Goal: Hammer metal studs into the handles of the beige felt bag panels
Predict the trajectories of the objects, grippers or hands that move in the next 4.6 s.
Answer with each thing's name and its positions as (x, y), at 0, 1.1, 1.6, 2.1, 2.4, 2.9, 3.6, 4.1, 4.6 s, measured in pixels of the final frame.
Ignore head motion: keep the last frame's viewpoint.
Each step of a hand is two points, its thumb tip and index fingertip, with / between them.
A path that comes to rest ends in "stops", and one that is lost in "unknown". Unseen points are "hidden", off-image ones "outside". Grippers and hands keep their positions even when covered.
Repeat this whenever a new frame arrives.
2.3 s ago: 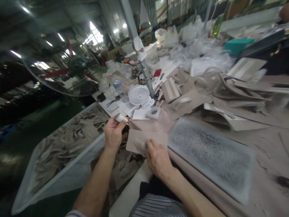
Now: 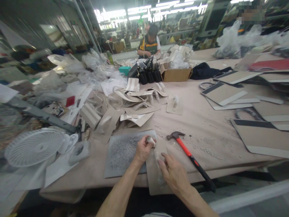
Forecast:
red-handled claw hammer: (190, 156) (178, 152) (182, 154) (191, 157) (191, 157) (191, 157) (189, 154) (183, 142) hidden
metal stud-setting punch: (150, 140) (154, 145) (155, 146) (154, 143) (141, 133) (149, 141) (148, 142) (151, 144) (152, 145)
beige felt panel with handle: (159, 169) (160, 172) (160, 172) (161, 171) (152, 164) (158, 169) stops
left hand: (155, 142)/(152, 138) (156, 147)/(158, 145) (156, 148)/(158, 144) (158, 147)/(157, 143) (147, 134)/(144, 132) (153, 141)/(151, 138) (152, 143)/(151, 139) (153, 147)/(155, 144) (153, 148)/(155, 144)
right hand: (161, 159)/(162, 154) (182, 155)/(186, 160) (184, 159)/(187, 164) (171, 163)/(164, 156) (160, 161)/(158, 159) (152, 166)/(155, 154) (190, 158)/(193, 160) (179, 151)/(183, 157) unknown

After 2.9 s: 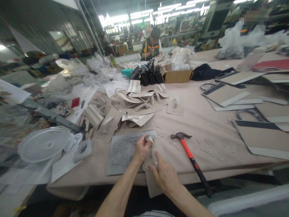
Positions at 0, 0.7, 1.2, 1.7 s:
red-handled claw hammer: (191, 157) (189, 153) (180, 140) hidden
left hand: (153, 140)/(151, 137) (152, 142)/(151, 139) (152, 146)/(155, 143) (153, 147)/(155, 143)
right hand: (152, 165)/(155, 153) (190, 157)/(192, 159) (177, 149)/(181, 155) unknown

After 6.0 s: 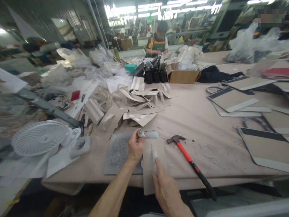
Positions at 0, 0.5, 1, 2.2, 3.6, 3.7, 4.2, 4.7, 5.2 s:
red-handled claw hammer: (189, 159) (188, 158) (187, 161) (183, 152) (191, 158) (191, 158) (188, 156) (187, 144) (184, 156)
metal stud-setting punch: (141, 134) (149, 140) (151, 142) (153, 144) (148, 144) (148, 144) (149, 144) (152, 145) (152, 147)
beige felt panel with handle: (155, 165) (157, 170) (157, 170) (157, 170) (155, 170) (154, 170) (155, 174) stops
left hand: (145, 137)/(141, 131) (153, 142)/(151, 138) (154, 144)/(154, 141) (155, 147)/(157, 145) (152, 146)/(151, 142) (151, 146)/(150, 142) (151, 147)/(152, 143) (152, 149)/(155, 146) (152, 150)/(155, 148)
right hand: (156, 174)/(156, 159) (182, 157)/(185, 151) (185, 162)/(185, 163) (186, 158)/(187, 161) (148, 169)/(155, 156) (148, 169)/(155, 156) (190, 161)/(192, 163) (182, 155)/(185, 162) (192, 158)/(192, 162)

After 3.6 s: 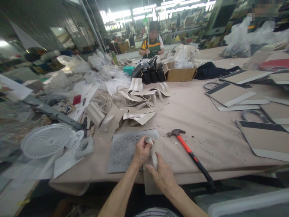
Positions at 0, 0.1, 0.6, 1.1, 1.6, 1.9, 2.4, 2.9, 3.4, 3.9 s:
red-handled claw hammer: (190, 153) (190, 153) (188, 151) (184, 138) (182, 148) (181, 150) (185, 150) stops
metal stud-setting punch: (149, 141) (148, 141) (149, 142) (152, 142) (152, 144) (152, 144) (149, 142) (97, 160) outside (105, 158)
beige felt panel with handle: (156, 166) (155, 166) (156, 169) (156, 169) (156, 169) (156, 169) (155, 168) (145, 151) (62, 201) hidden
left hand: (152, 143)/(151, 139) (151, 143)/(150, 139) (152, 144)/(152, 140) (152, 146)/(155, 143) (152, 147)/(155, 145) (153, 147)/(155, 145) (152, 143)/(151, 140) (101, 159)/(100, 157) outside (109, 156)/(108, 152)
right hand: (149, 164)/(156, 153) (149, 165)/(155, 152) (190, 156)/(192, 157) (179, 148)/(183, 155) (187, 149)/(189, 153) (183, 158)/(186, 162) (157, 170)/(148, 165) (157, 142)/(156, 141) (78, 204)/(72, 193) (134, 146)/(133, 143)

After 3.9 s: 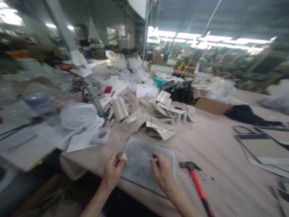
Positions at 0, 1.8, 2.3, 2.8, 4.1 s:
red-handled claw hammer: (199, 187) (199, 187) (199, 187) (199, 187) (201, 194)
metal stud-setting punch: (122, 157) hidden hidden (155, 163) (171, 158)
beige felt panel with handle: hidden hidden hidden (221, 156) (176, 196)
pile of beige felt panels: (167, 116) (164, 114) (168, 120) (174, 128) (174, 128)
right hand: (154, 160)/(152, 155) (179, 110)/(183, 107) unknown

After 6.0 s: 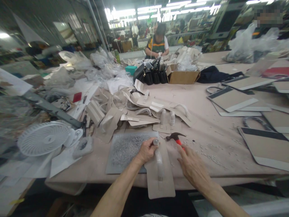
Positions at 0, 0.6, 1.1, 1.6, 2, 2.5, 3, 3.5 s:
red-handled claw hammer: (185, 151) (188, 158) (188, 158) (187, 156) (188, 143) (208, 142) (187, 152) (190, 156)
metal stud-setting punch: (156, 143) (147, 133) (151, 141) (152, 141) (156, 144) (155, 144) (154, 144) (140, 138)
left hand: (157, 146)/(159, 143) (152, 136)/(150, 132) (155, 142)/(153, 139) (154, 144)/(155, 141) (155, 147)/(158, 144) (155, 147)/(157, 144) (155, 148)/(157, 145) (144, 139)/(142, 137)
right hand: (181, 158)/(176, 149) (156, 161)/(158, 154) (157, 160)/(159, 154) (186, 160)/(186, 161) (184, 152)/(188, 157) (198, 147)/(198, 151) (186, 154)/(186, 152) (163, 162)/(156, 159)

